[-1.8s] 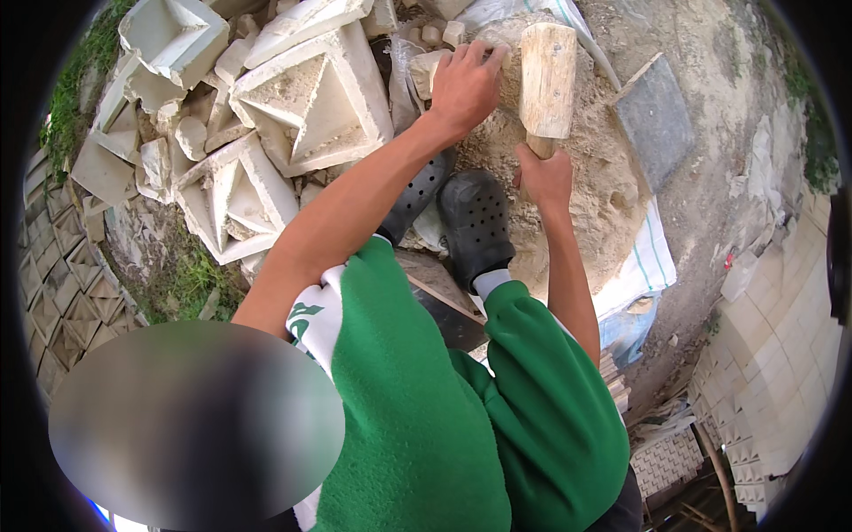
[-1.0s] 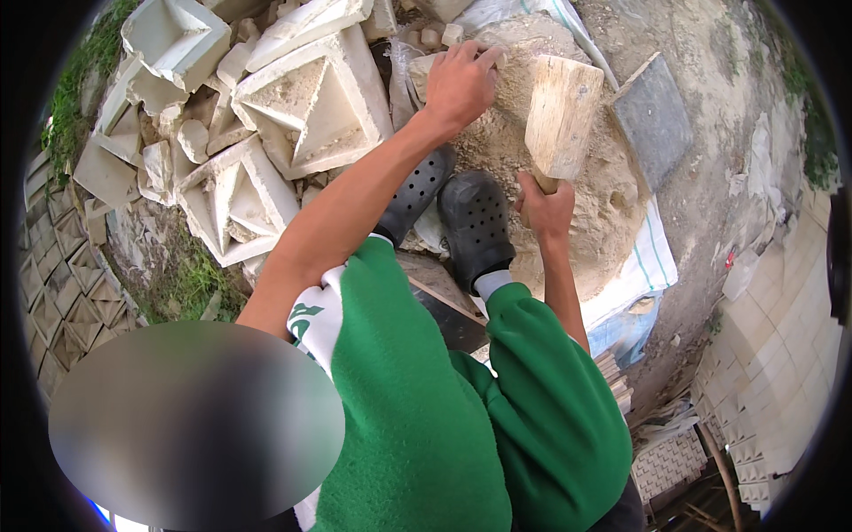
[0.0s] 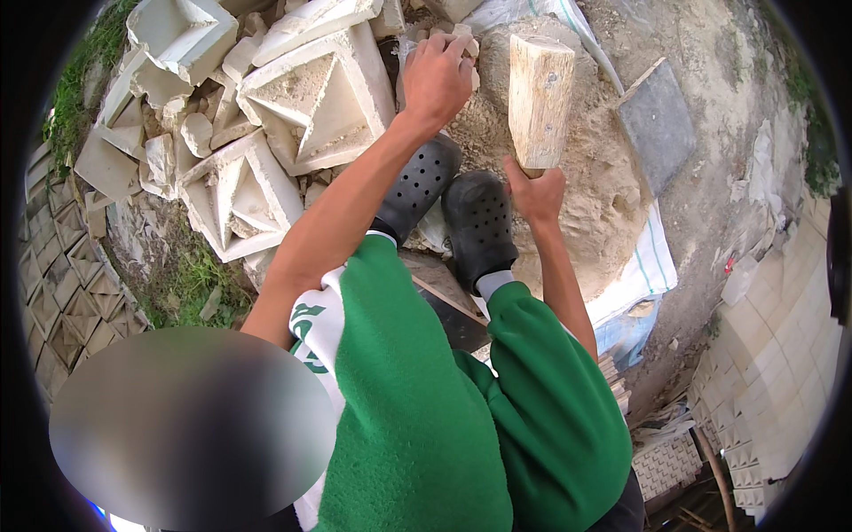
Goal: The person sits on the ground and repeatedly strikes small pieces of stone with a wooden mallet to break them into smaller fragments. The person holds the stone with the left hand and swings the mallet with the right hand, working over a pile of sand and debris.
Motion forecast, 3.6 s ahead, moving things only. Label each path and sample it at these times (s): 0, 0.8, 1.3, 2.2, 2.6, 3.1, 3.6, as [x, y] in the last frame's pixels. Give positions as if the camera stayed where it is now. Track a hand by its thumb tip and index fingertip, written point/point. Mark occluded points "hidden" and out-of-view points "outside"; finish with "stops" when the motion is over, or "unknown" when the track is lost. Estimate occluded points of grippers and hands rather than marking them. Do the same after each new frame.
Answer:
wooden mallet: [539, 117] [579, 131] [569, 113] [573, 127] [588, 144] [589, 155] [597, 161]
small pale stone fragment: [473, 49] [487, 60] [530, 65] hidden hidden [556, 178] [556, 178]
left hand: [470, 61]/[469, 38] [481, 73]/[483, 51] [504, 75]/[514, 55] [501, 68]/[511, 57] [532, 157]/[545, 151] [533, 129]/[556, 80] [548, 138]/[558, 84]
right hand: [505, 158]/[515, 160] [529, 166]/[529, 174] [538, 156]/[537, 169] [544, 168]/[539, 176] [552, 180]/[547, 189] [554, 189]/[548, 199] [561, 192]/[553, 201]

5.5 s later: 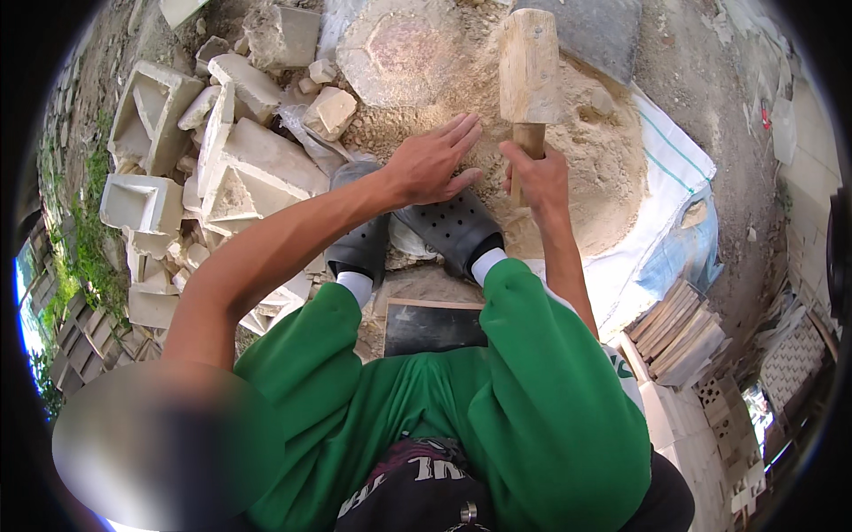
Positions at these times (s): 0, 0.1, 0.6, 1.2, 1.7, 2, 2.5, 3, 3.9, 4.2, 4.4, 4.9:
wooden mallet: [528, 89] [530, 83] [528, 85] [529, 83] [532, 87] [528, 85] [515, 86] [461, 74] [461, 85] [461, 84] [457, 77] [438, 76]
left hand: [474, 164]/[465, 103] [452, 118]/[427, 61] [446, 132]/[428, 72] [489, 150]/[502, 107] [460, 148]/[459, 116] [440, 158]/[417, 147] [394, 80]/[392, 51] [402, 75]/[394, 60] [387, 73]/[382, 58] [391, 60]/[381, 53] [386, 63]/[380, 62] [390, 63]/[388, 65]
right hand: [506, 142]/[510, 154] [504, 139]/[510, 151] [502, 140]/[509, 152] [504, 139]/[507, 150] [507, 140]/[510, 152] [504, 140]/[509, 152] [494, 145]/[500, 155] [455, 140]/[466, 138] [440, 136]/[452, 141] [451, 136]/[462, 135] [449, 130]/[462, 128] [435, 129]/[448, 129]

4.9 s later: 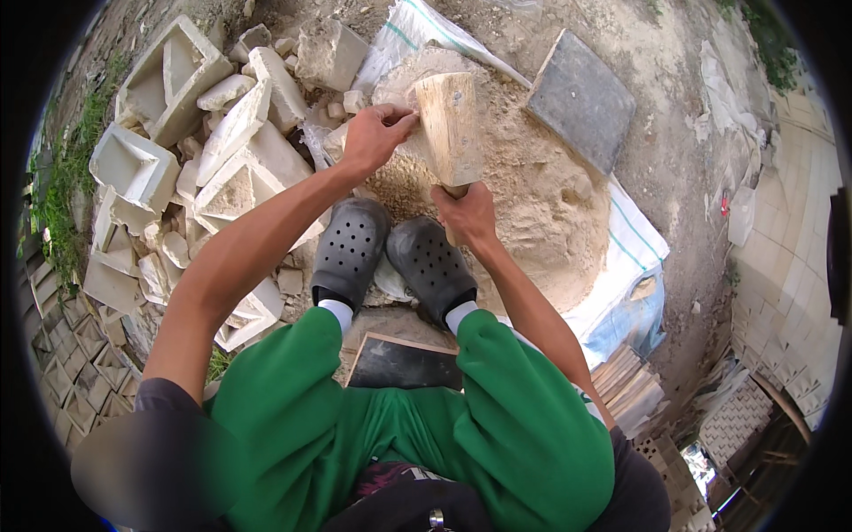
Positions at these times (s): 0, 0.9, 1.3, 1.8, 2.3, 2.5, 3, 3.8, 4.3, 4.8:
wooden mallet: [451, 141] [465, 134] [478, 117] [467, 120] [471, 117] [448, 127] [449, 119] [469, 109] [476, 110] [455, 121]
left hand: [415, 119]/[409, 118] [413, 122]/[408, 122] [402, 123]/[398, 120] [415, 136]/[404, 115] [408, 122]/[385, 116] [410, 123]/[386, 117] [413, 122]/[388, 116] [412, 122]/[386, 117] [411, 122]/[387, 117] [404, 120]/[380, 115]
right hand: [437, 189]/[446, 191] [440, 178]/[446, 174] [447, 166]/[454, 171] [451, 174]/[465, 160] [450, 175]/[465, 160] [440, 178]/[456, 169] [442, 167]/[455, 162] [447, 167]/[459, 161] [448, 168]/[460, 159] [439, 172]/[452, 164]

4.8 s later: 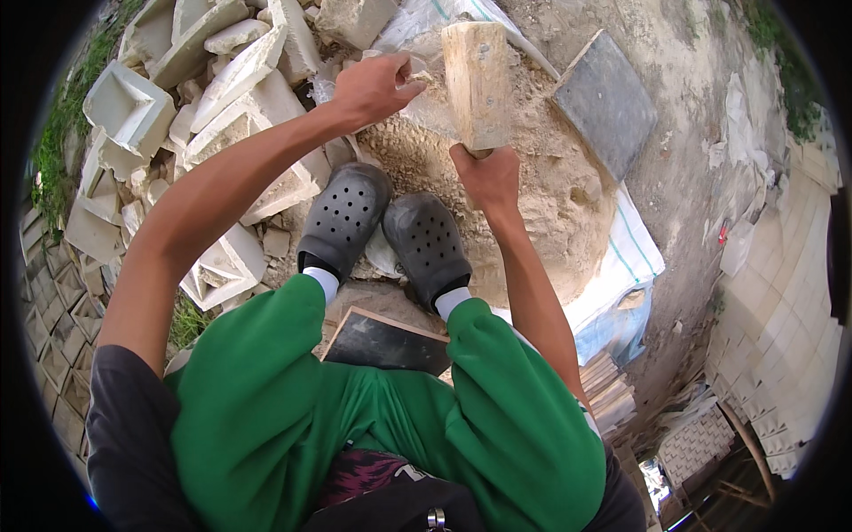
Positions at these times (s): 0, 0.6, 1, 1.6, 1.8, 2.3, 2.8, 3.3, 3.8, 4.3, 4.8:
wooden mallet: [478, 98] [476, 102] [479, 111] [481, 91] [482, 97] [476, 109] [458, 112] [454, 109] [462, 117] [479, 110] [473, 115]
small pale stone fragment: [421, 78] [428, 88] [438, 86] [415, 77] [414, 76] [415, 76] [406, 88] [406, 84] stops
left hand: [423, 89]/[399, 80] [429, 99]/[413, 83] [438, 97]/[423, 82] [416, 87]/[400, 74] [415, 85]/[398, 71] [417, 87]/[401, 70] [402, 95]/[392, 79] stops
right hand: [452, 149]/[466, 143] [463, 154]/[473, 155] [463, 161]/[477, 156] [466, 152]/[479, 151] [457, 150]/[469, 149] [454, 162]/[471, 155] [450, 168]/[468, 159] [448, 169]/[465, 165] [450, 175]/[466, 172] [467, 164]/[495, 151] [466, 168]/[483, 163]

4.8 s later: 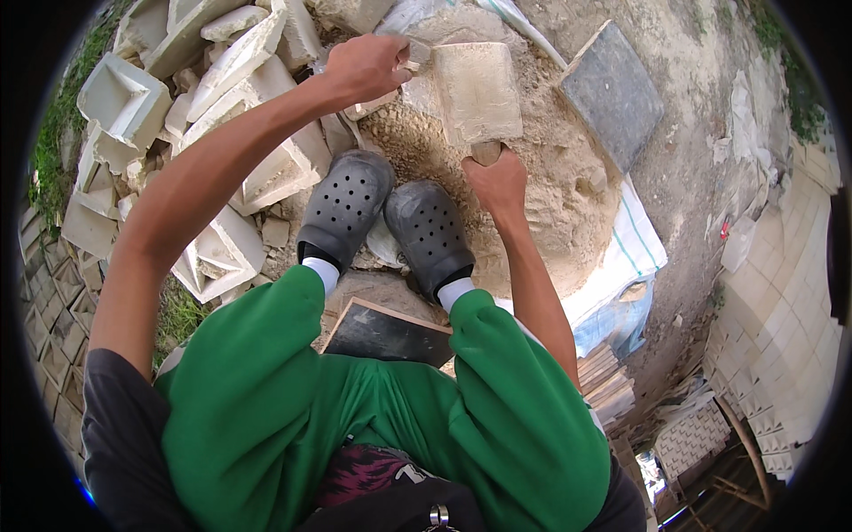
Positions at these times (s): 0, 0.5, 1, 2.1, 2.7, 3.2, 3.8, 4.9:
wooden mallet: [479, 102] [494, 110] [515, 121] [494, 118] [528, 115] [487, 113] [498, 110] [477, 100]
small pale stone fragment: [411, 66] [428, 58] [447, 68] [447, 66] [450, 64] [448, 63] [446, 66] [440, 71]
left hand: [405, 75]/[397, 58] [422, 67]/[414, 48] [450, 78]/[441, 58] [444, 73]/[438, 66] [446, 70]/[441, 60] [447, 68]/[441, 59] [444, 71]/[439, 60] [442, 74]/[442, 63]
right hand: [471, 156]/[488, 151] [480, 162]/[494, 164] [490, 168]/[505, 168] [474, 172]/[482, 170] [478, 157]/[490, 147] [469, 158]/[478, 151] [472, 161]/[483, 159] [472, 153]/[487, 147]

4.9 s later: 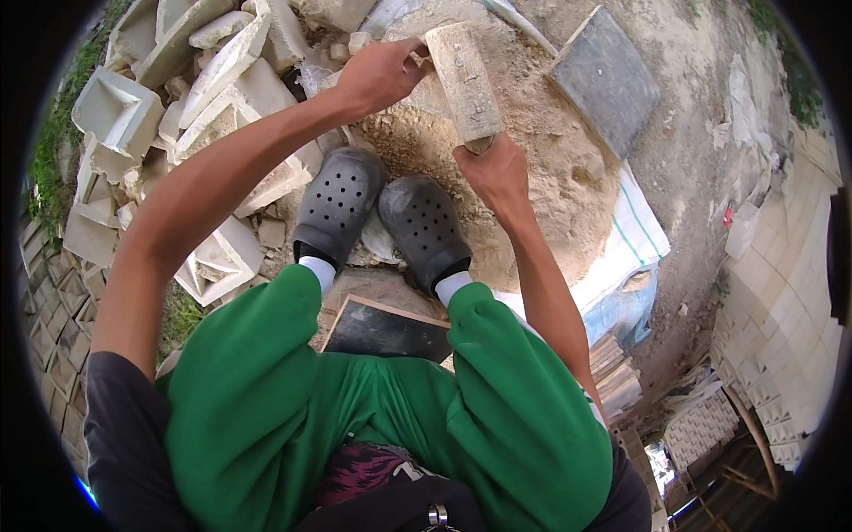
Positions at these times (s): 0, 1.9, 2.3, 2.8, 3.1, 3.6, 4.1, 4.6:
wooden mallet: [465, 90] [466, 113] [466, 111] [516, 110] [509, 114] [513, 115] [507, 114] [493, 98]
small pale stone fragment: [425, 64] [394, 63] [389, 58] hidden hidden hidden [436, 66] [435, 62]
left hand: [427, 66]/[426, 55] [397, 68]/[393, 49] [395, 61]/[389, 43] [426, 77]/[421, 63] [421, 71]/[418, 55] [434, 79]/[435, 66] [433, 71]/[433, 55] [432, 67]/[426, 60]
right hand: [462, 144]/[478, 138] [462, 173]/[479, 155] [462, 168]/[479, 158] [484, 159]/[499, 166] [480, 164]/[495, 170] [483, 162]/[498, 168] [480, 163]/[493, 167] [466, 152]/[481, 147]

